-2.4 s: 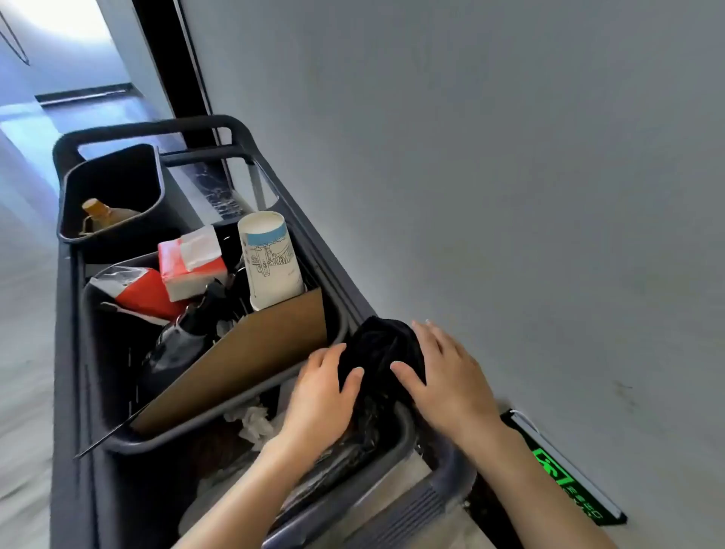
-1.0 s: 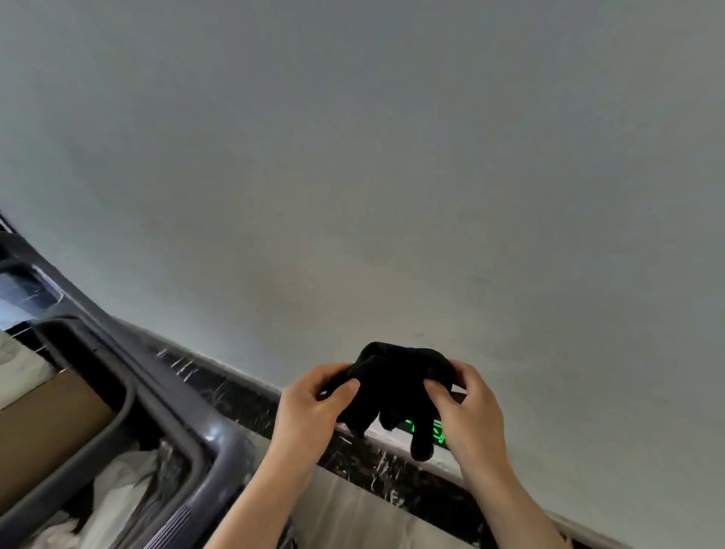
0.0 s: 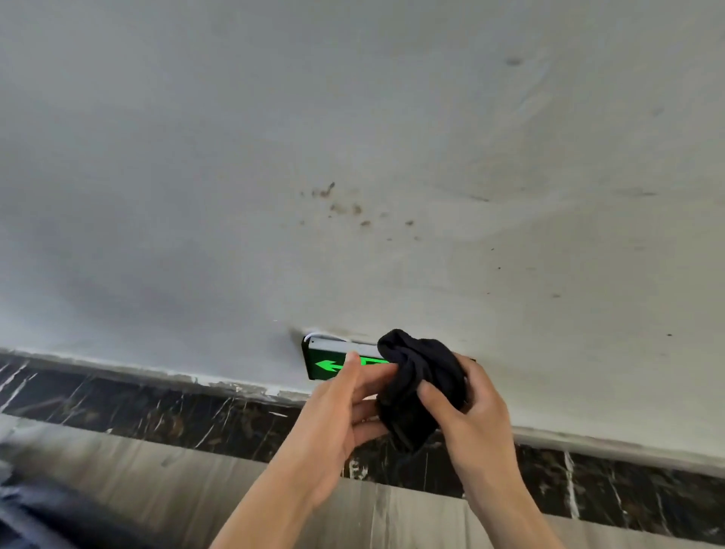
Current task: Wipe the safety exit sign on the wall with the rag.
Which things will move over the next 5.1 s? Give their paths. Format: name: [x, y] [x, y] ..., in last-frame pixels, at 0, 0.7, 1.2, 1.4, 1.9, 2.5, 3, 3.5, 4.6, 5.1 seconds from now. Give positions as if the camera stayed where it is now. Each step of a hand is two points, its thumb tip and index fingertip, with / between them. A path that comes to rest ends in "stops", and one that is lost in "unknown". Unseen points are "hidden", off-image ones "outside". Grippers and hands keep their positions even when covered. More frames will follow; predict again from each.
dark cloth rag: [419, 383] [430, 379] [448, 356] [447, 359] [417, 354] [337, 342] [333, 349] [316, 403] [377, 368] [446, 385]
left hand: [356, 354]/[402, 366] [339, 232]/[332, 187] [343, 233]/[337, 186] [342, 231]/[335, 184] [343, 229]/[336, 190] [344, 228]/[337, 184] [343, 228]/[336, 184] [343, 226]/[333, 184] [335, 227]/[325, 186] [335, 227]/[332, 197]
right hand: [417, 384]/[430, 352] [441, 379]/[454, 361] [451, 370]/[463, 351] [427, 385]/[454, 359] [412, 380]/[412, 351] [334, 370]/[329, 338] [317, 372]/[312, 357] [326, 417]/[315, 397] [380, 382]/[359, 360] [461, 398]/[444, 376]

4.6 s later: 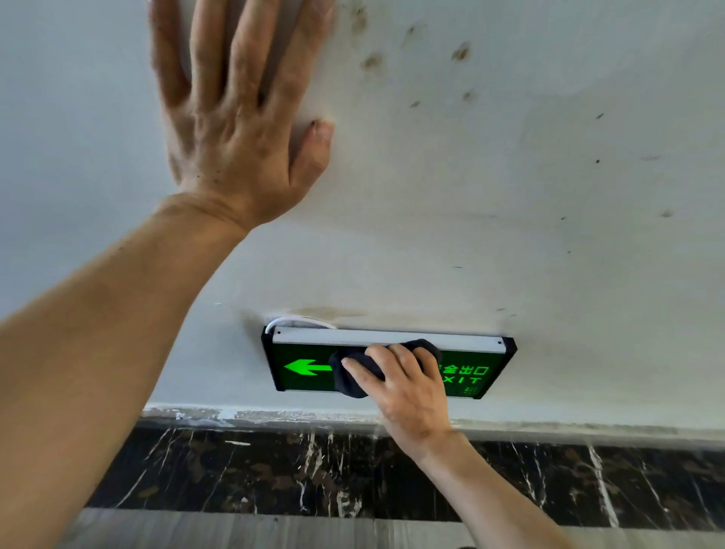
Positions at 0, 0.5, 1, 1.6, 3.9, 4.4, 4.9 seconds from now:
dark cloth rag: [379, 364] [476, 380] [472, 418] [408, 394] hidden hidden [285, 474]
left hand: [313, 98]/outside [312, 104]/outside [315, 102]/[292, 4] [312, 101]/[279, 37] [184, 128]/[164, 76] unknown
right hand: [385, 384]/[353, 354] [497, 396]/[473, 367] [466, 418]/[491, 403] [391, 390]/[421, 378] unknown

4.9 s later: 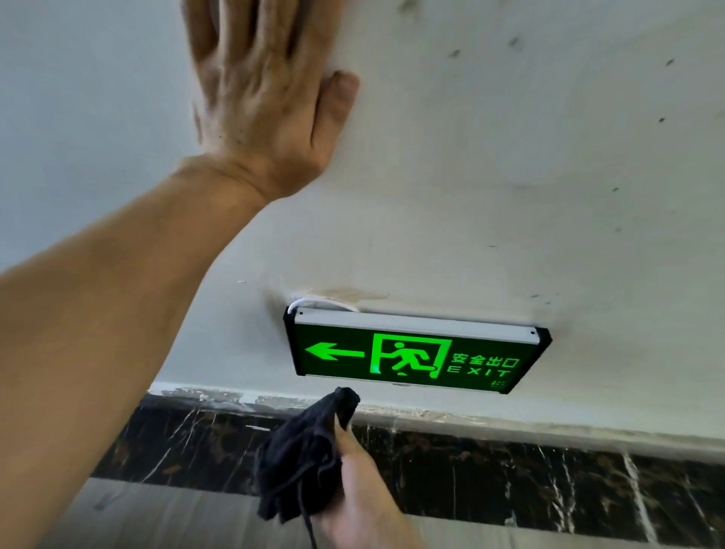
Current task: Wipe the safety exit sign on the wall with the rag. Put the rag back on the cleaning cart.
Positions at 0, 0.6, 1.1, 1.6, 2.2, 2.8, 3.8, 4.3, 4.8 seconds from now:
dark cloth rag: [302, 455] [444, 438] [351, 420] [286, 423] [281, 337] [303, 368] [325, 422] [520, 425] hidden
left hand: [341, 61]/outside [388, 332]/[406, 287] [305, 384]/[336, 367] [245, 390]/[288, 381] [283, 339]/[274, 311] [296, 366]/[298, 347] [302, 387]/[329, 370] [518, 346]/[489, 315] unknown
right hand: [320, 433]/[315, 420] [430, 435]/[444, 384] [409, 339]/[418, 284] [388, 210]/[392, 120] [381, 199]/[388, 124] [381, 200]/[392, 122] [398, 287]/[395, 219] [539, 339]/[495, 271] unknown

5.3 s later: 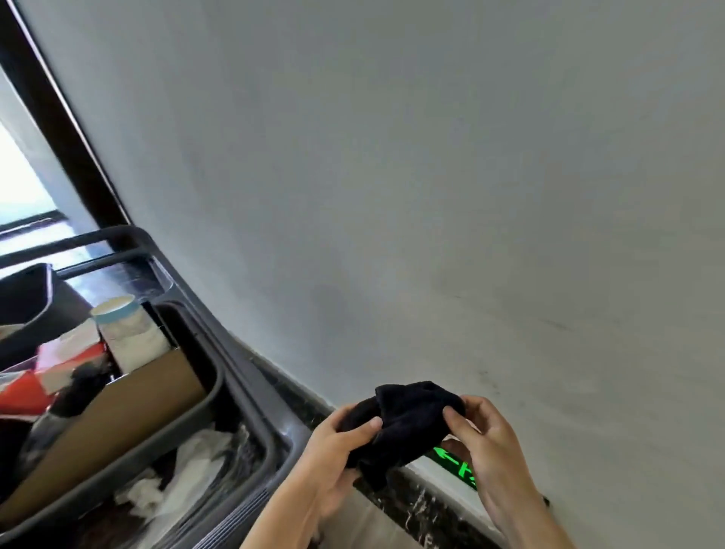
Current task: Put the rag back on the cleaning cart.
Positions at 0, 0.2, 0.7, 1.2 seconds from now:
dark cloth rag: [402, 422] [320, 404] [246, 392] [252, 403]
left hand: [381, 434]/[381, 413] [285, 423]/[287, 403] [214, 416]/[215, 404] [221, 425]/[217, 417]
right hand: [444, 412]/[443, 411] [364, 388]/[363, 386] [279, 366]/[280, 366] [286, 378]/[287, 382]

